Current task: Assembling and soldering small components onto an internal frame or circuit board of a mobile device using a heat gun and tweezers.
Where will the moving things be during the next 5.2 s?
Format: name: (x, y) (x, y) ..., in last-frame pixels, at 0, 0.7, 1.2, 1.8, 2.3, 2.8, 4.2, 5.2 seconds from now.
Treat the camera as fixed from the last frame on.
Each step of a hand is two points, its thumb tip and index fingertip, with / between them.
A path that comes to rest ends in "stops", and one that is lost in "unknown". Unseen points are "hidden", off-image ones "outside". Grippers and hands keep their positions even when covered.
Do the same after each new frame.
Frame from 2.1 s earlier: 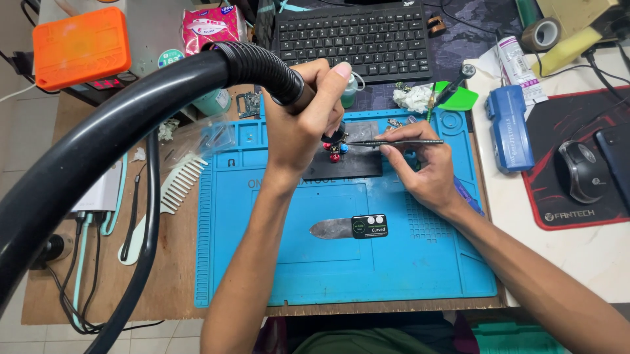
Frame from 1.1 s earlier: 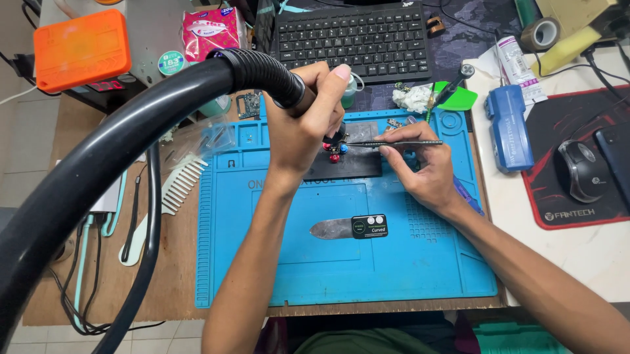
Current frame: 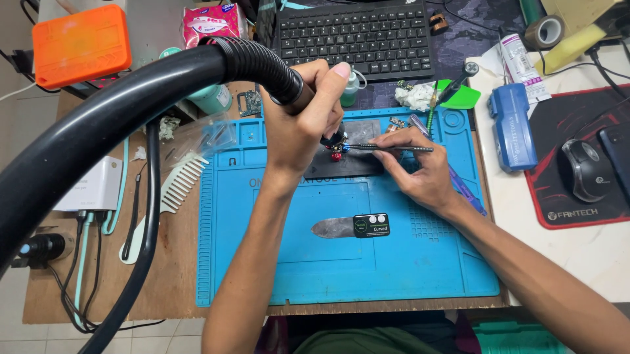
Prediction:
metal tweezers: (390, 148) (390, 147) (395, 144) stops
left hand: (345, 69)/(320, 118) (348, 71)/(323, 118) (347, 69)/(322, 117) (336, 70)/(312, 116) (346, 71)/(332, 125) (339, 74)/(326, 126) stops
right hand: (377, 153)/(380, 146) (377, 152)/(380, 145) (383, 149)/(387, 140) (390, 145)/(395, 137) (387, 145)/(392, 138) stops

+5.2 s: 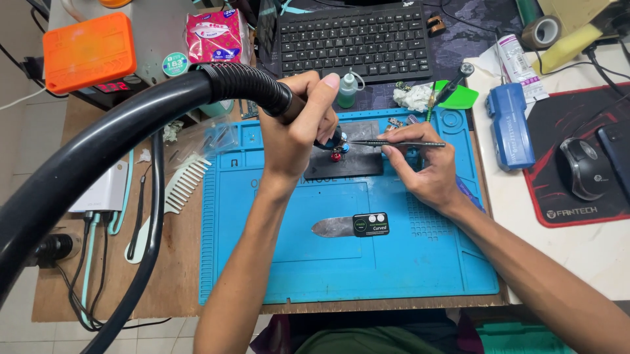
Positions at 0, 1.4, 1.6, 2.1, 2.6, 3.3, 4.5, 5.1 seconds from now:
left hand: (335, 76)/(325, 127) (342, 76)/(329, 126) (339, 72)/(328, 123) (333, 75)/(323, 125) (339, 73)/(328, 125) (328, 75)/(311, 121) (339, 77)/(319, 124) (339, 70)/(317, 116)
right hand: (384, 147)/(390, 140) (383, 146)/(389, 139) (381, 149)/(386, 142) (375, 152)/(378, 147) (374, 152)/(376, 147) (375, 154)/(378, 148) (379, 150)/(385, 143) (384, 148)/(389, 141)

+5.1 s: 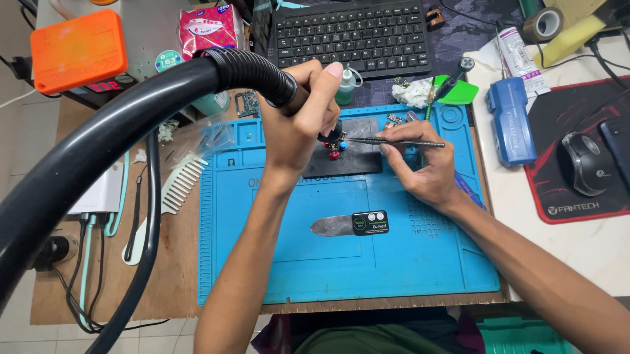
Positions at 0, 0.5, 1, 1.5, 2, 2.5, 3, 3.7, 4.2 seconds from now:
black hot air gun with hose: (294, 99) (285, 110) (295, 102) (291, 100) (297, 99) (292, 103) (290, 103) (286, 104) (292, 103)
left hand: (338, 68)/(315, 116) (329, 76)/(317, 129) (339, 70)/(318, 116) (334, 70)/(315, 118) (340, 67)/(317, 115) (335, 73)/(313, 119) (334, 70)/(311, 116) (329, 72)/(307, 118) (333, 70)/(312, 115)
right hand: (384, 146)/(389, 139) (381, 144)/(387, 139) (382, 147)/(388, 140) (382, 147)/(387, 140) (381, 148)/(387, 141) (376, 151)/(380, 144) stops

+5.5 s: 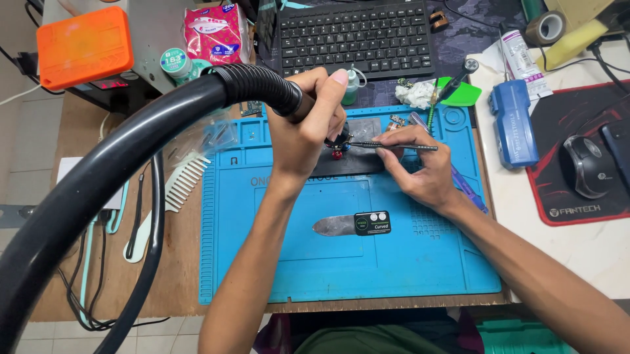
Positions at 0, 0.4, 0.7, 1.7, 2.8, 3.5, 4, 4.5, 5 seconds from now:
black hot air gun with hose: (301, 107) (296, 105) (295, 107) (286, 106) (274, 104) (284, 107) stops
left hand: (344, 73)/(332, 124) (339, 68)/(328, 121) (337, 76)/(315, 122) (330, 73)/(319, 125) (316, 70)/(303, 117) (327, 72)/(312, 118) (326, 72)/(319, 125) (328, 70)/(312, 118) (325, 73)/(309, 121)

